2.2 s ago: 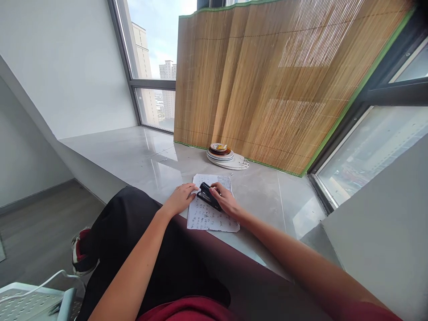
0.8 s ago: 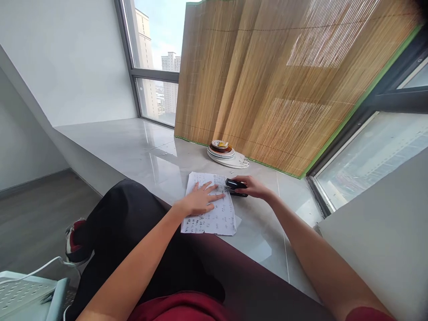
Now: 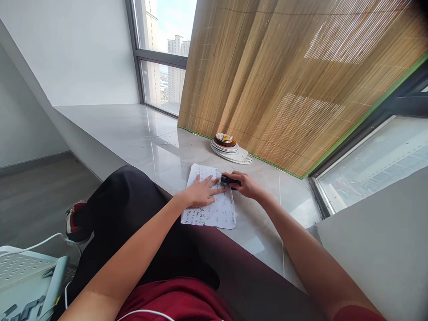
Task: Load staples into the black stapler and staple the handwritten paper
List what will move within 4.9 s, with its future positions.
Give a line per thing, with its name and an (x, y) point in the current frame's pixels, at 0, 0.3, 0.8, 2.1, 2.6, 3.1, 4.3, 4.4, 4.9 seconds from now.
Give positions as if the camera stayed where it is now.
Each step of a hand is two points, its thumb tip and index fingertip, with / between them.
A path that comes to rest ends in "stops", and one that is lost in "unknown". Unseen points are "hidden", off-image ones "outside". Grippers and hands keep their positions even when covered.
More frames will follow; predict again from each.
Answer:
black stapler: (230, 181) (230, 181) (229, 181) (222, 174) (233, 186) (211, 181) stops
handwritten paper: (209, 198) (209, 198) (209, 198) (207, 198) (225, 201) (230, 200) (202, 194) (206, 196) (207, 197)
left hand: (214, 200)/(226, 191) (213, 200)/(226, 191) (214, 200)/(226, 191) (202, 185)/(212, 191) (185, 179)/(192, 185) (184, 179)/(191, 184) (176, 172)/(182, 177) (181, 172)/(189, 175) (192, 179)/(198, 174)
right hand: (230, 183)/(221, 174) (230, 184)/(221, 174) (230, 184)/(220, 175) (221, 175)/(224, 164) (229, 190)/(230, 185) (235, 177)/(234, 171) (205, 170)/(206, 162) (208, 171)/(208, 164) (213, 175)/(211, 166)

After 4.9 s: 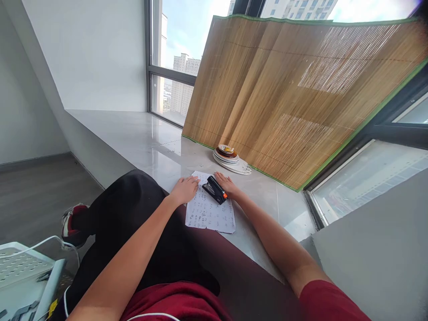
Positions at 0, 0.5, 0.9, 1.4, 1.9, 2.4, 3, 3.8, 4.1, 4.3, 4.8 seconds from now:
right hand: (216, 183)/(214, 174) (230, 188)/(227, 181) (231, 185)/(227, 179) (234, 186)/(227, 183) (233, 185)/(227, 179) (232, 184)/(227, 178) (233, 184)/(228, 179) (215, 189)/(215, 182) (218, 189)/(216, 181) (228, 185)/(223, 182) (230, 186)/(223, 185)

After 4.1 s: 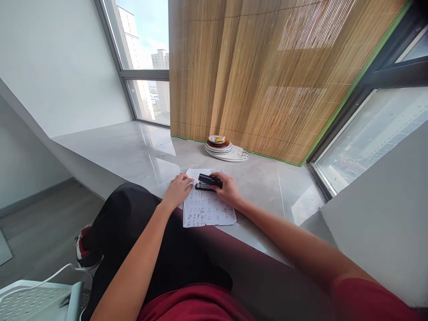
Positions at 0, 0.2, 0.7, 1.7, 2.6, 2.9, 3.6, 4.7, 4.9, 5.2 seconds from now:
black stapler: (209, 183) (209, 184) (209, 183) (203, 186) (208, 186) (208, 187) (211, 189) (195, 190) (189, 200) (187, 202)
left hand: (191, 184)/(195, 182) (188, 186)/(193, 185) (178, 184)/(189, 180) (185, 179)/(189, 177) (205, 192)/(200, 189) (207, 194)/(201, 189) (193, 163)/(195, 161) (182, 170)/(185, 169) stops
right hand: (212, 185)/(209, 177) (222, 178)/(216, 176) (224, 179)/(217, 179) (209, 194)/(199, 192) (205, 193)/(202, 186) (202, 198)/(199, 194) (239, 174)/(238, 174) (206, 194)/(197, 186) (199, 202)/(191, 194) (198, 205)/(190, 197)

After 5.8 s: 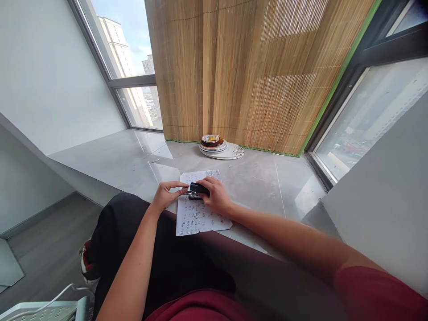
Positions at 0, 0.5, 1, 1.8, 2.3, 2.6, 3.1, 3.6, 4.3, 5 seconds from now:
black stapler: (199, 191) (198, 191) (198, 191) (198, 191) (198, 195) (198, 198) (238, 173) (229, 181) (236, 180) (223, 181)
left hand: (188, 191)/(188, 186) (190, 195)/(190, 185) (190, 195)/(189, 186) (185, 194)/(186, 192) (188, 199)/(186, 183) (192, 200)/(191, 188) (200, 196)/(199, 196) (210, 201)/(218, 191) (208, 202)/(216, 192) (209, 205)/(219, 195)
right hand: (200, 193)/(194, 185) (201, 193)/(194, 185) (201, 193)/(194, 186) (201, 193)/(194, 185) (199, 195)/(189, 186) (194, 199)/(186, 192) (232, 175)/(229, 169) (225, 184)/(221, 178) (229, 186)/(225, 183) (217, 185)/(211, 182)

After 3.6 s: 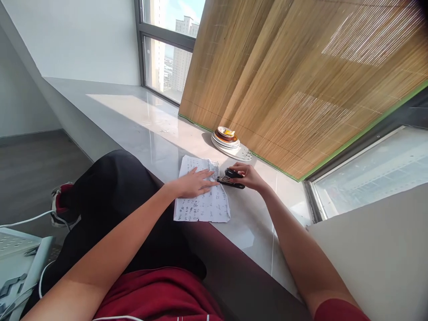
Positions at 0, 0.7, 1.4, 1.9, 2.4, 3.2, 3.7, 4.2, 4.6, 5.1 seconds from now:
black stapler: (231, 178) (239, 180) (225, 177) (224, 177) (223, 177) (230, 178) (220, 167) (229, 184) (207, 178) (207, 178)
handwritten paper: (202, 191) (199, 191) (199, 193) (199, 193) (199, 193) (199, 193) (199, 195) (228, 198) (230, 196) (187, 181)
right hand: (230, 180)/(227, 172) (234, 184)/(230, 178) (222, 178)/(217, 172) (223, 179)/(215, 175) (221, 180)/(215, 177) (231, 186)/(230, 180) (217, 170)/(223, 171) (224, 188)/(229, 187) (227, 167)/(229, 163) (184, 153)/(187, 148)

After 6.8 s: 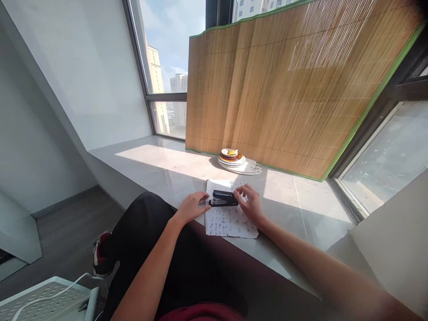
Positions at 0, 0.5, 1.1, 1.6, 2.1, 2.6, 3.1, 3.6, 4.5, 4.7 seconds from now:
short strip of staples: hidden hidden hidden hidden hidden (194, 190) (230, 189) (256, 188) (255, 184) (255, 184)
left hand: (210, 207)/(210, 198) (209, 207)/(209, 195) (209, 206)/(209, 196) (211, 208)/(209, 194) (196, 188)/(205, 186) (201, 187)/(200, 185) (223, 204)/(218, 197) (203, 178)/(207, 175) (200, 183)/(203, 183) (205, 187)/(205, 184)
right hand: (234, 193)/(234, 197) (239, 193)/(248, 201) (238, 193)/(247, 200) (226, 201)/(226, 197) (227, 210)/(227, 216) (223, 201)/(233, 201) (221, 208)/(215, 208) (257, 188)/(256, 189) (221, 207)/(220, 197) (222, 207)/(221, 197)

